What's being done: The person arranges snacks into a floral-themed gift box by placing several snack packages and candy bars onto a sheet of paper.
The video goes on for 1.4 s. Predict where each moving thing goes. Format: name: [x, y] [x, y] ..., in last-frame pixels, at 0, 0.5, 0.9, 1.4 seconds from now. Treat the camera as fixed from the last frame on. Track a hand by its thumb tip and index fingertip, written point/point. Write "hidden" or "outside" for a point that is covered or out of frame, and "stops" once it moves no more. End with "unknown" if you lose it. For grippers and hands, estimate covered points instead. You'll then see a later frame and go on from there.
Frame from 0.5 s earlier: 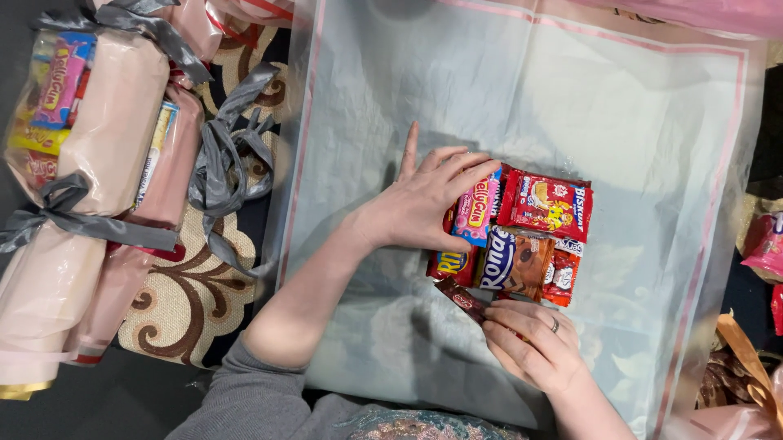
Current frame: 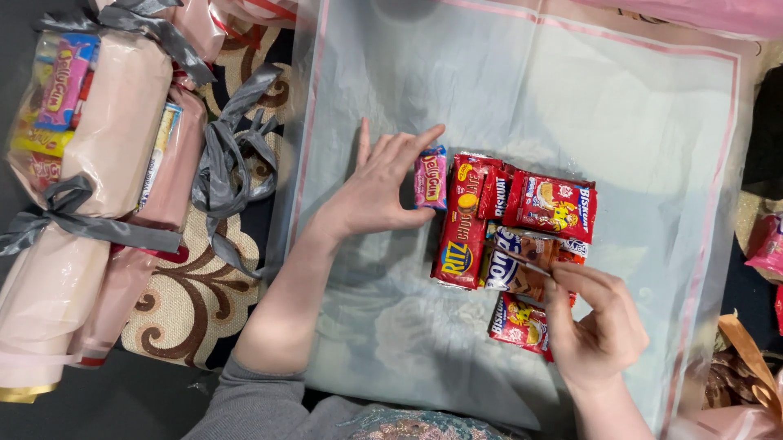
thin dark brown candy bar: [529, 265] [560, 210] [547, 210] [475, 229]
left hand: [434, 212]/[441, 130] [455, 262]/[469, 176] [458, 269]/[469, 180] [459, 247]/[472, 198]
right hand: [557, 278]/[562, 279] [596, 224]/[604, 233] [582, 228]/[590, 231] [470, 264]/[478, 259]

